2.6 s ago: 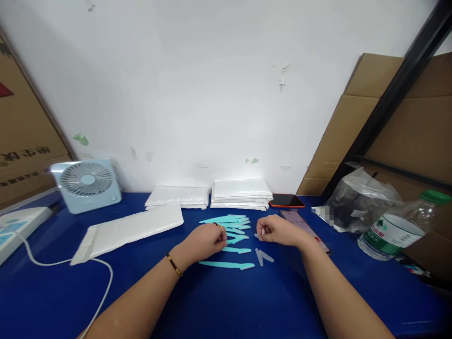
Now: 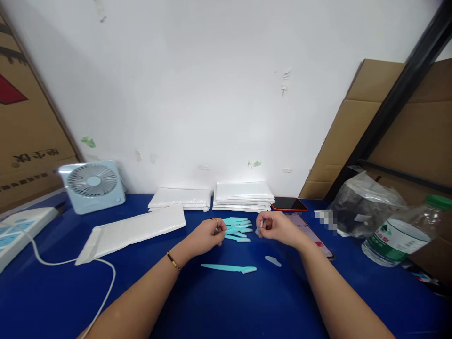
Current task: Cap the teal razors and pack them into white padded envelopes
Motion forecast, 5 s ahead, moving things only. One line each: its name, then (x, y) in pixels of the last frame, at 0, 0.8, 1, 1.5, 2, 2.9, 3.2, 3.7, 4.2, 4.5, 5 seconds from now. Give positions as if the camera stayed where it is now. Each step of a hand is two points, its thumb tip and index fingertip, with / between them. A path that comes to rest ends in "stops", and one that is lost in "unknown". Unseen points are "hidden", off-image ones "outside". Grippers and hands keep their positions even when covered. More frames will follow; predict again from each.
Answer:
bunch of teal razors: (237, 227) (237, 227) (237, 227) (237, 227) (237, 227) (237, 227) (237, 227) (231, 230) (236, 237) (238, 243) (249, 264)
teal razor: (230, 268) (230, 268) (230, 268) (230, 268) (236, 263) (229, 221) (233, 221) hidden hidden hidden hidden
clear razor cap: (273, 261) (273, 261) (273, 261) (273, 261) (273, 261) (254, 216) (247, 216) hidden hidden hidden hidden
clear razor cap: (259, 230) (252, 220) (248, 224) hidden hidden hidden hidden hidden hidden hidden hidden
left hand: (225, 234)/(226, 234) (220, 232)/(218, 229) (220, 233)/(218, 233) (223, 233)/(223, 234) (230, 265)/(229, 262) (222, 226)/(222, 231) (224, 224)/(223, 231) (228, 233)/(226, 223) (228, 241)/(229, 234) (232, 245)/(232, 237) (253, 241)/(251, 244)
right hand: (262, 232)/(259, 230) (259, 224)/(255, 229) (254, 228)/(250, 234) (259, 234)/(258, 235) (269, 251)/(267, 246) (258, 214)/(258, 210) (253, 214)/(254, 213) (241, 231)/(243, 227) (242, 245)/(236, 233) (248, 241)/(240, 233) (229, 221)/(235, 230)

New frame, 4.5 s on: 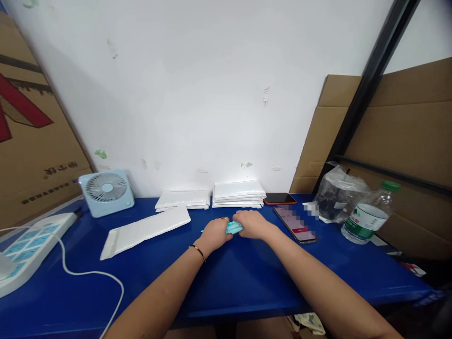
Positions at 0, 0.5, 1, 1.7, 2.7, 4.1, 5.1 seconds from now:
white padded envelope: (147, 230) (147, 230) (147, 230) (147, 230) (226, 265) (210, 254) (202, 256)
bunch of teal razors: (233, 227) (239, 235) (250, 252) (269, 295) (274, 230) (253, 240) (247, 246)
left hand: (230, 234)/(229, 228) (247, 228)/(246, 232) (252, 244)/(253, 243) (258, 254)/(254, 256) (197, 283)/(204, 299) (233, 256)/(239, 234) (243, 272)/(241, 231)
right hand: (243, 229)/(237, 223) (225, 210)/(231, 218) (254, 272)/(249, 263) (260, 282)/(259, 286) (270, 246)/(277, 246) (263, 252)/(244, 233) (257, 249)/(252, 235)

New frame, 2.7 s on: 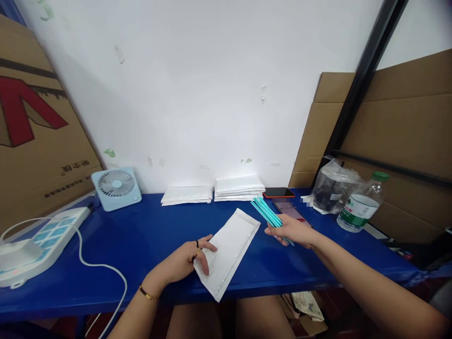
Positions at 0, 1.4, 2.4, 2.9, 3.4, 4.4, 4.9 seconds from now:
white padded envelope: (227, 251) (213, 242) (206, 243) (209, 240) stops
bunch of teal razors: (270, 217) (252, 227) (247, 233) (245, 233) (245, 233) (245, 237) hidden
left hand: (201, 264)/(209, 277) (234, 243)/(239, 224) (243, 256)/(241, 221) (202, 252)/(194, 227) (198, 254)/(192, 235) (199, 252)/(188, 230) (198, 252)/(186, 230)
right hand: (267, 231)/(274, 232) (261, 238)/(244, 222) (256, 236)/(251, 224) (254, 240)/(252, 232) (260, 239)/(256, 237) (251, 241)/(247, 216) (248, 240)/(246, 213)

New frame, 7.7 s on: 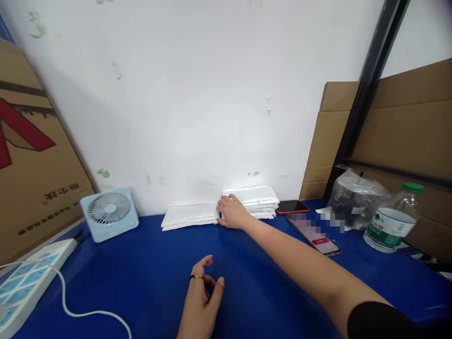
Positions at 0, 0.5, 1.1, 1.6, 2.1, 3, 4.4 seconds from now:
white padded envelope: (191, 214) (195, 229) (218, 231) (240, 208) (274, 210) (200, 222) (179, 264)
left hand: (222, 277)/(211, 258) (205, 263)/(208, 256) (210, 218)/(210, 215) (242, 201)/(239, 192) (286, 212)/(277, 197) (205, 218)/(206, 205) (256, 255)/(252, 253)
right hand: (219, 218)/(219, 211) (229, 240)/(227, 241) (274, 229)/(258, 222) (260, 222)/(254, 224) (262, 219)/(256, 221) (264, 222)/(265, 231) (274, 236)/(271, 235)

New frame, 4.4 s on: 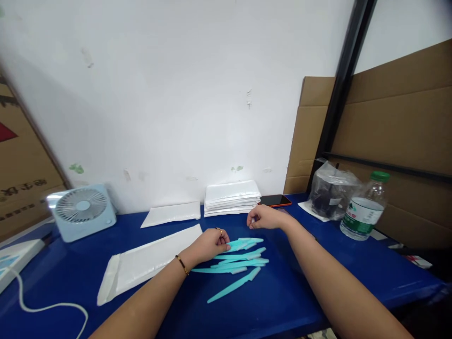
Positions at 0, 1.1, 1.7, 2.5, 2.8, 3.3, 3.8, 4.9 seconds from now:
left hand: (231, 248)/(229, 246) (226, 242)/(223, 242) (224, 231)/(227, 227) (229, 251)/(224, 249) (221, 234)/(220, 233) (225, 244)/(226, 238) (219, 235)/(218, 234) (221, 234)/(219, 237)
right hand: (252, 228)/(250, 228) (245, 240)/(246, 238) (255, 241)/(255, 240) (243, 253)/(243, 248) (249, 231)/(250, 229) (251, 239)/(249, 234) (254, 229)/(254, 228) (253, 229)/(253, 228)

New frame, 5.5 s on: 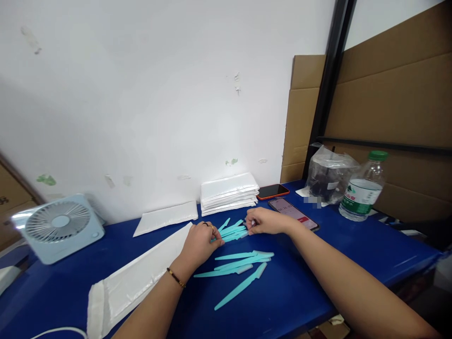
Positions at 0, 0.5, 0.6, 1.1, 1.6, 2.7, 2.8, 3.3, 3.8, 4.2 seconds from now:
teal razor: (242, 286) (242, 286) (242, 286) (242, 286) (242, 286) (242, 286) (242, 286) (242, 286) (246, 268) (234, 234)
teal razor: (224, 272) (224, 272) (224, 272) (224, 272) (224, 272) (224, 272) (224, 271) (230, 235) hidden hidden
teal razor: (243, 263) (243, 263) (243, 263) (243, 263) (243, 263) (227, 237) hidden hidden hidden hidden
teal razor: hidden hidden hidden (243, 255) (238, 241) hidden hidden hidden hidden hidden
left hand: (223, 240)/(219, 242) (241, 261)/(234, 257) (240, 258)/(233, 259) (223, 236)/(220, 237) (230, 244)/(226, 245) (224, 243)/(218, 238) (228, 266)/(222, 253) (222, 243)/(219, 245) (240, 272)/(236, 274) (226, 242)/(224, 247)
right hand: (251, 234)/(251, 232) (271, 264)/(267, 254) (266, 258)/(263, 250) (255, 229)/(257, 225) (255, 244)/(257, 242) (253, 220)/(255, 220) (253, 220)/(254, 221) (249, 231)/(250, 234) (254, 236)/(253, 237) (250, 230)/(246, 228)

